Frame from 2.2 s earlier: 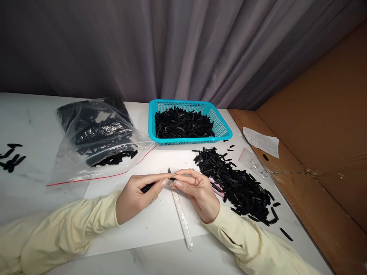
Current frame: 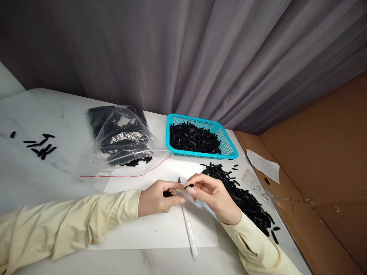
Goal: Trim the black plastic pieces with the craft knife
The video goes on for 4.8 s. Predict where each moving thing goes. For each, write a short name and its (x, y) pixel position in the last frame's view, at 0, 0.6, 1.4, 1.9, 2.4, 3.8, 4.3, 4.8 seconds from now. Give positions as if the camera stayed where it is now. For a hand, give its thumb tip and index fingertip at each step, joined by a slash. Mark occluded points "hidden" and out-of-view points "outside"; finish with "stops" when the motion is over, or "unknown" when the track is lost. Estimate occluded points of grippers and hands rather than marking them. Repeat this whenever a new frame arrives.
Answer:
bunch of black plastic pieces: (167, 193) (163, 189) (164, 189) (164, 190) (164, 189) (157, 186) (164, 180) (165, 188)
small black plastic piece: hidden hidden hidden hidden hidden (163, 181) (186, 184) (183, 191)
left hand: (185, 199)/(188, 197) (182, 187)/(187, 186) (182, 188)/(185, 198) (181, 189)/(187, 189) (182, 191)/(188, 186) (168, 171)/(164, 172) (180, 178)/(180, 184) (180, 188)/(184, 184)
right hand: (188, 190)/(185, 188) (193, 189)/(191, 186) (194, 186)/(193, 184) (195, 188)/(194, 187) (197, 186)/(198, 182) (157, 183)/(155, 184) (189, 189)/(185, 183) (188, 196)/(187, 188)

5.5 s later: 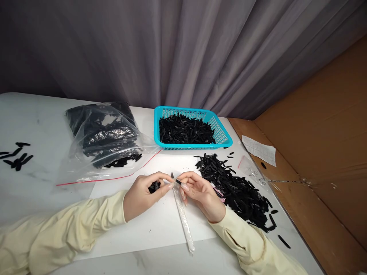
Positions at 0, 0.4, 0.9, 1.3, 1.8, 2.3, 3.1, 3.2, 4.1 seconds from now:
small black plastic piece: (178, 182) (178, 187) (179, 194) (177, 190) (177, 187) (176, 185) stops
left hand: (172, 185)/(174, 185) (172, 187)/(172, 186) (177, 191)/(173, 197) (176, 191)/(173, 187) (173, 187)/(174, 183) (172, 187)/(179, 183) stops
right hand: (184, 184)/(179, 181) (184, 184)/(180, 184) (183, 192)/(182, 185) (180, 188)/(176, 187) (180, 191)/(174, 181) (182, 186)/(182, 180) (181, 183)/(175, 189) (182, 184)/(176, 186) (182, 187)/(178, 184)

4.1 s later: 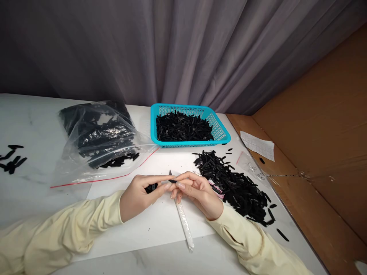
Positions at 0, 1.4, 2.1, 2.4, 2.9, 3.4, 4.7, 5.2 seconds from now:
small black plastic piece: (173, 181) (185, 135) hidden hidden hidden hidden hidden hidden
small black plastic piece: hidden hidden hidden (167, 185) (175, 184) (174, 187) (172, 193) (171, 184)
left hand: (169, 184)/(176, 180) (168, 184)/(169, 160) (166, 194)/(169, 161) (171, 191)/(175, 170) (169, 184)/(177, 180) (167, 182)/(176, 179) (171, 188)/(173, 193) (168, 179)/(166, 190)
right hand: (180, 185)/(176, 182) (192, 137)/(190, 130) (162, 189)/(156, 185) (166, 182)/(169, 179) (179, 182)/(181, 179) (178, 183)/(180, 180) (171, 183)/(167, 200) (174, 179)/(171, 196)

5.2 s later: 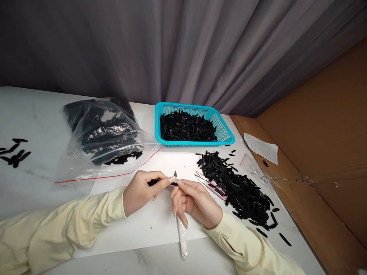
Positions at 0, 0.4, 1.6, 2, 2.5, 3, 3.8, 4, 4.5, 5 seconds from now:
bunch of black plastic pieces: (153, 182) (152, 183) (151, 184) (153, 182) (157, 183) (156, 188) (153, 189) stops
small black plastic piece: (174, 184) (177, 180) (180, 175) hidden hidden hidden hidden hidden hidden hidden
small black plastic piece: hidden hidden hidden hidden (157, 181) (181, 190) (182, 185) (180, 183) stops
left hand: (172, 179)/(169, 190) (170, 178)/(174, 183) (169, 180)/(176, 172) (170, 181)/(172, 160) (169, 185)/(174, 163) (174, 189)/(182, 185) (172, 185)/(178, 175) (173, 187)/(179, 177) (171, 184)/(179, 177) (170, 183)/(179, 178)
right hand: (178, 179)/(175, 196) (181, 176)/(181, 194) (186, 176)/(183, 181) (189, 142)/(188, 137) (160, 175)/(161, 179) (180, 185)/(179, 186) (184, 182)/(180, 174) (183, 181)/(182, 179) (184, 179)/(178, 184) (184, 179)/(181, 182)

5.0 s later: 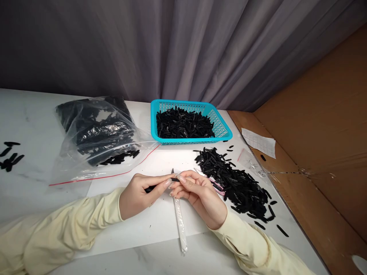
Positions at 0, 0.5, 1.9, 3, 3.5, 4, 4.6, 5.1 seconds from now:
bunch of black plastic pieces: (150, 189) (149, 189) (149, 191) (152, 188) (151, 187) (153, 185) (151, 181) (150, 182)
small black plastic piece: (175, 180) (175, 180) (175, 181) (198, 157) hidden hidden hidden hidden
small black plastic piece: hidden hidden hidden hidden hidden (165, 174) (173, 175) (173, 174)
left hand: (168, 181)/(177, 176) (167, 181)/(178, 178) (167, 182)/(178, 177) (164, 171)/(172, 162) (158, 157)/(172, 162) (162, 160)/(171, 172) (169, 174)/(176, 176) (169, 174)/(170, 190)
right hand: (181, 176)/(179, 179) (181, 176)/(179, 180) (180, 176)/(177, 183) (198, 165)/(198, 168) (160, 186)/(156, 184) (164, 176)/(165, 174) (178, 180)/(177, 172) (178, 177)/(177, 158)

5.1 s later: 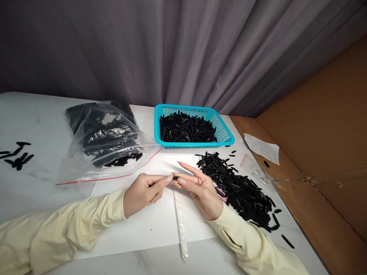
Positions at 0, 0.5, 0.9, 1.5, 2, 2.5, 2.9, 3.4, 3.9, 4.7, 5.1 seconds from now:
bunch of black plastic pieces: (152, 185) (152, 185) (155, 192) (152, 187) (151, 190) (155, 189) (154, 185) (156, 194) (153, 188) (152, 191) (154, 193)
small black plastic piece: hidden hidden hidden hidden hidden (168, 176) (174, 184) (175, 180) (175, 180) (176, 183) (176, 184)
left hand: (171, 177)/(172, 194) (171, 179)/(177, 185) (173, 179)/(180, 178) (164, 161)/(178, 171) (164, 162)/(166, 185) (168, 166)/(177, 176) (173, 180)/(179, 187) (172, 180)/(175, 197) (171, 182)/(179, 181) (171, 183)/(177, 197) (169, 187)/(179, 181)
right hand: (180, 180)/(179, 162) (181, 181)/(178, 171) (179, 179)/(175, 175) (184, 148)/(184, 141) (158, 186)/(160, 187) (174, 177)/(170, 181) (177, 185)/(176, 186) (182, 182)/(177, 180) (181, 181)/(177, 182) stops

